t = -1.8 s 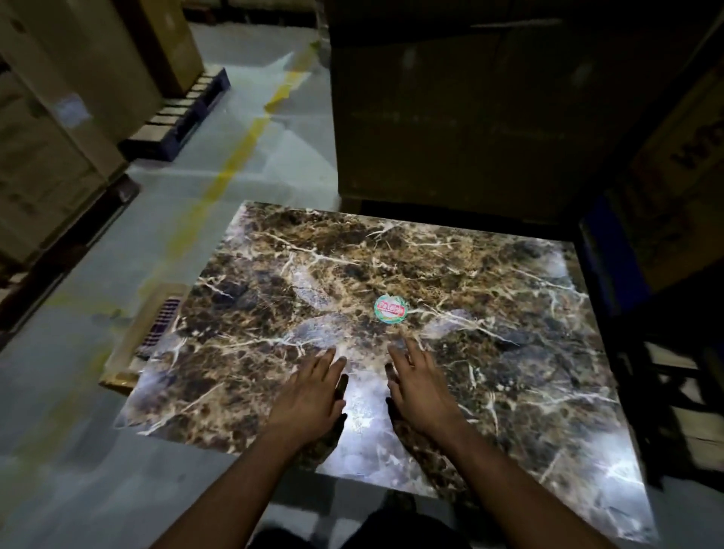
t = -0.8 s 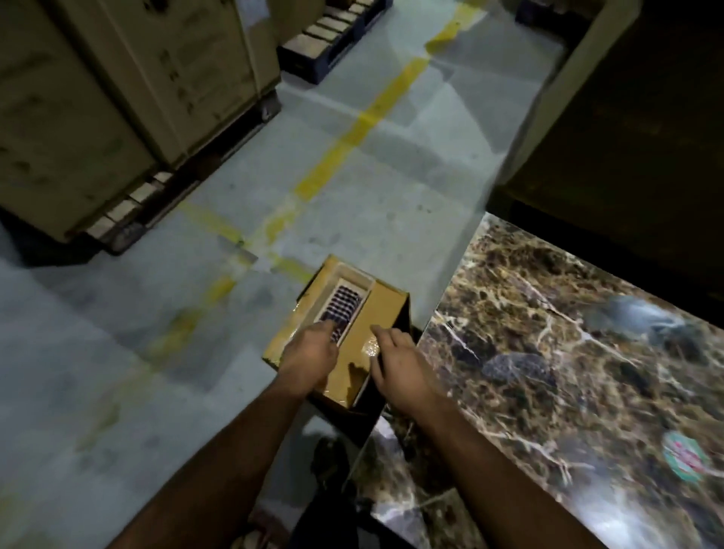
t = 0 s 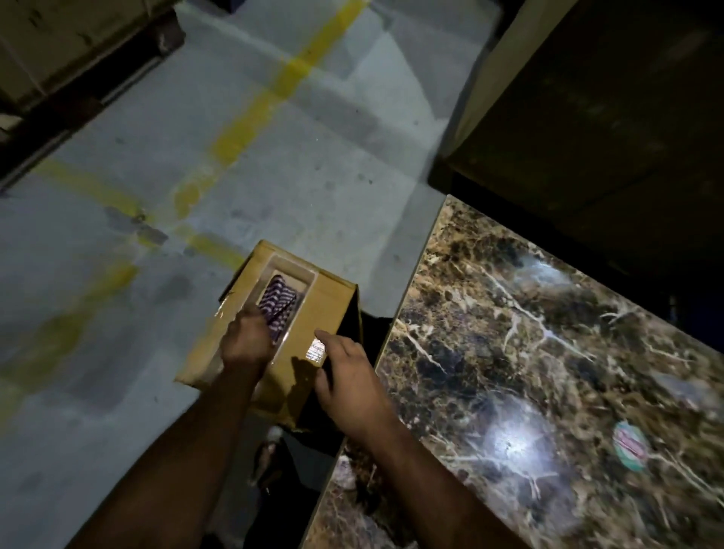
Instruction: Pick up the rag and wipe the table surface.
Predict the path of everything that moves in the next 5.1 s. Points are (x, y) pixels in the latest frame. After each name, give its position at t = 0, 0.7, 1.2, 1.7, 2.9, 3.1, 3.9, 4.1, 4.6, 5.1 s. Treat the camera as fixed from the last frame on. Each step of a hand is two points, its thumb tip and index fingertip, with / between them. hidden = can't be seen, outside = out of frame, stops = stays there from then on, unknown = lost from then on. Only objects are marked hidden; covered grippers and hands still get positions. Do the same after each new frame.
purple and white checked rag: (274, 310) (532, 423) (619, 467) (515, 440) (486, 324) (481, 287) (464, 231) (465, 262) (473, 305) (455, 326)
left hand: (264, 327)/(252, 317) (516, 437)/(518, 431) (597, 484)/(590, 496) (501, 416)/(501, 402) (424, 338)/(428, 310) (431, 338)/(427, 309) (426, 348)/(423, 317) (429, 355)/(425, 322) (414, 395)/(419, 356) (399, 431)/(396, 403)
right hand: (323, 367)/(317, 325) (580, 392)/(526, 392) (617, 467)/(601, 440) (546, 426)/(546, 399) (466, 308)/(474, 278) (461, 271)/(471, 243) (448, 213)/(460, 190) (443, 250)/(452, 221) (449, 289)/(464, 260) (432, 308)/(450, 280)

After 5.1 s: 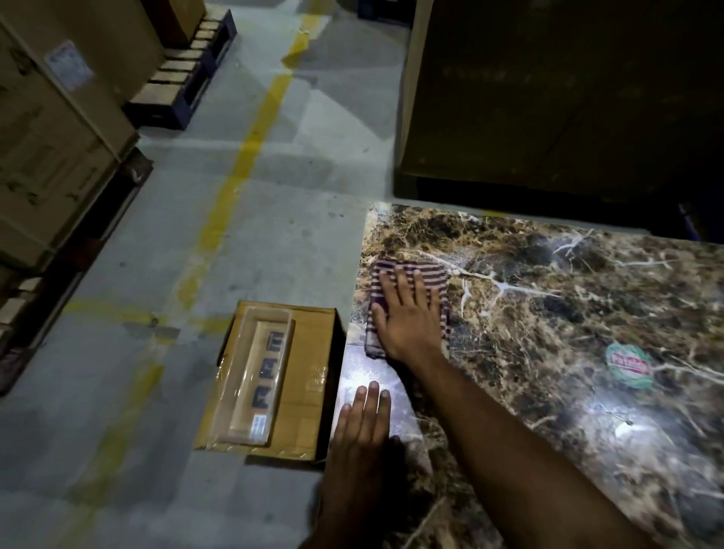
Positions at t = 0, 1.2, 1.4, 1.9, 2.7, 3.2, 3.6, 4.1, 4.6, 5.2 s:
purple and white checked rag: (408, 310) (389, 420) (378, 419) (364, 487) outside (449, 531) (453, 468) (431, 367) (444, 327) (446, 258)
left hand: (378, 423)/(376, 399) outside/(367, 508) outside/(358, 519) outside outside outside/(364, 507) (372, 505)/(373, 449) (382, 424)/(380, 386) (388, 363)/(387, 328) (407, 296)/(399, 274)
right hand: (377, 302)/(389, 271) (351, 420)/(352, 377) (338, 418)/(340, 375) (321, 493)/(318, 441) outside/(355, 496) (409, 534)/(408, 469) (418, 462)/(419, 412) (397, 360)/(404, 324) (415, 323)/(414, 292) (417, 250)/(421, 224)

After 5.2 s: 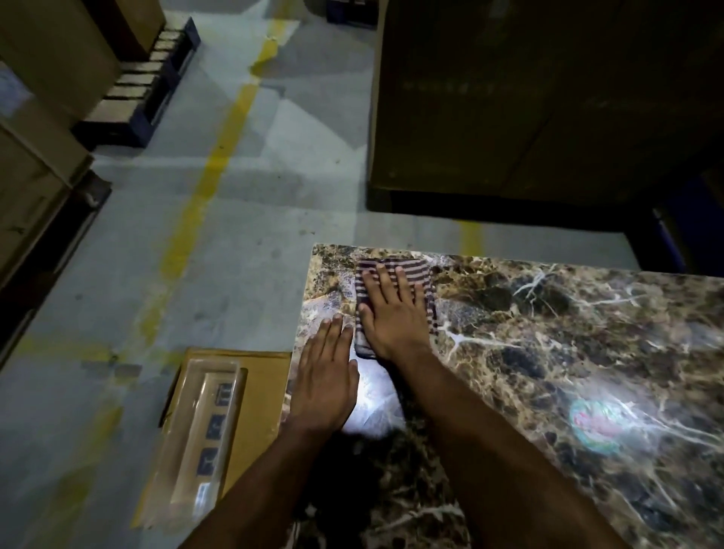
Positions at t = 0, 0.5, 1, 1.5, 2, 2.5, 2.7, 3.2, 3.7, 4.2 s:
purple and white checked rag: (396, 309) (414, 298) (465, 288) (458, 325) (491, 415) (484, 451) (492, 505) outside outside outside
left hand: (350, 360)/(345, 330) (365, 344)/(359, 312) (418, 351)/(406, 322) (420, 381)/(407, 344) (415, 454)/(400, 410) (411, 499)/(398, 447) (412, 518)/(400, 463) outside/(398, 517) outside outside
right hand: (363, 303)/(369, 271) (386, 299)/(383, 267) (438, 282)/(439, 253) (426, 319)/(426, 285) (456, 413)/(454, 369) (444, 444)/(449, 396) (452, 500)/(451, 446) (459, 548)/(465, 489) outside outside

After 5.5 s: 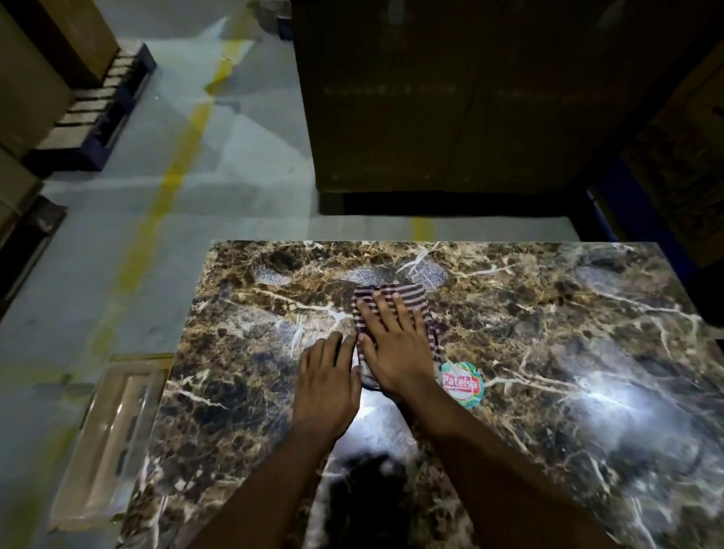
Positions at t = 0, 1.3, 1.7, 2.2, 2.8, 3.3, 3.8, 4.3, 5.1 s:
purple and white checked rag: (397, 336) (451, 274) (456, 304) (461, 386) (503, 454) outside outside (560, 519) (528, 395)
left hand: (354, 367)/(348, 340) (401, 313)/(391, 284) (407, 341)/(395, 309) (410, 408)/(398, 368) (424, 498)/(410, 447) outside/(420, 517) outside (485, 539)/(468, 482) (476, 398)/(471, 364)
right hand: (363, 334)/(364, 302) (423, 269)/(423, 243) (423, 300)/(425, 271) (431, 387)/(424, 348) (463, 450)/(462, 403) outside/(459, 512) outside/(529, 543) (517, 511)/(512, 456) (494, 394)/(484, 354)

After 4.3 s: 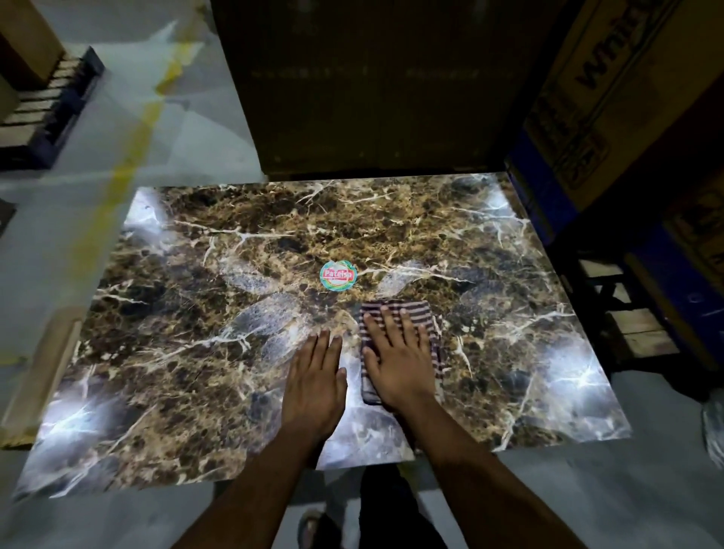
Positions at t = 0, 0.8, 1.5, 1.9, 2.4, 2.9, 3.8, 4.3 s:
purple and white checked rag: (400, 352) (386, 276) (385, 217) (398, 202) (428, 202) (422, 238) (475, 317) (471, 347)
left hand: (341, 366)/(336, 337) (347, 281)/(346, 260) (353, 228)/(345, 211) (359, 221)/(350, 203) (390, 226)/(382, 207) (392, 257)/(383, 238) (405, 333)/(394, 308) (414, 374)/(403, 345)
right hand: (367, 348)/(370, 317) (360, 276)/(355, 251) (361, 215)/(357, 194) (376, 202)/(370, 184) (406, 198)/(410, 178) (398, 238)/(397, 214) (448, 316)/(447, 286) (440, 343)/(441, 309)

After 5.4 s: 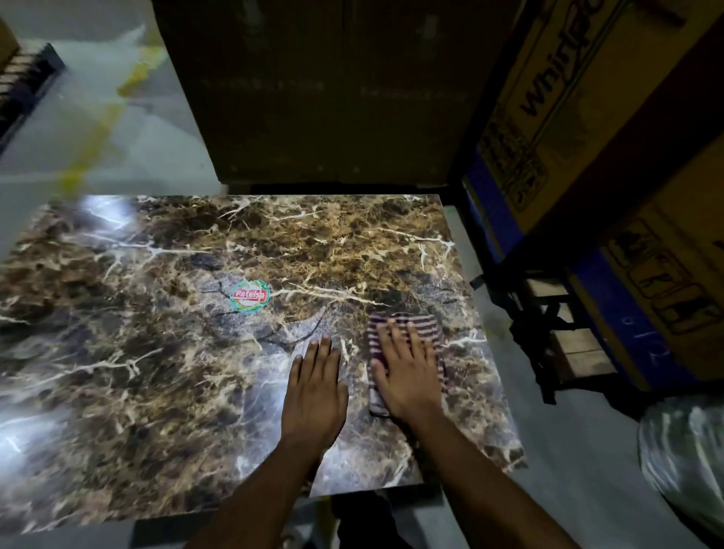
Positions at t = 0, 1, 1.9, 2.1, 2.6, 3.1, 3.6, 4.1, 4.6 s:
purple and white checked rag: (406, 364) (401, 256) (405, 222) (416, 213) (427, 237) (454, 279) (451, 327) (484, 399) (495, 449)
left hand: (341, 381)/(335, 351) (361, 274)/(351, 253) (368, 238)/(361, 219) (376, 237)/(370, 217) (387, 244)/(379, 224) (395, 288)/(386, 267) (401, 340)/(390, 315) (409, 391)/(399, 359) (400, 429)/(394, 393)
right hand: (375, 358)/(382, 325) (375, 252)/(378, 230) (385, 221)/(383, 203) (392, 207)/(394, 191) (407, 237)/(404, 218) (434, 273)/(435, 253) (424, 321)/(425, 295) (456, 401)/(450, 364) (465, 442)/(464, 402)

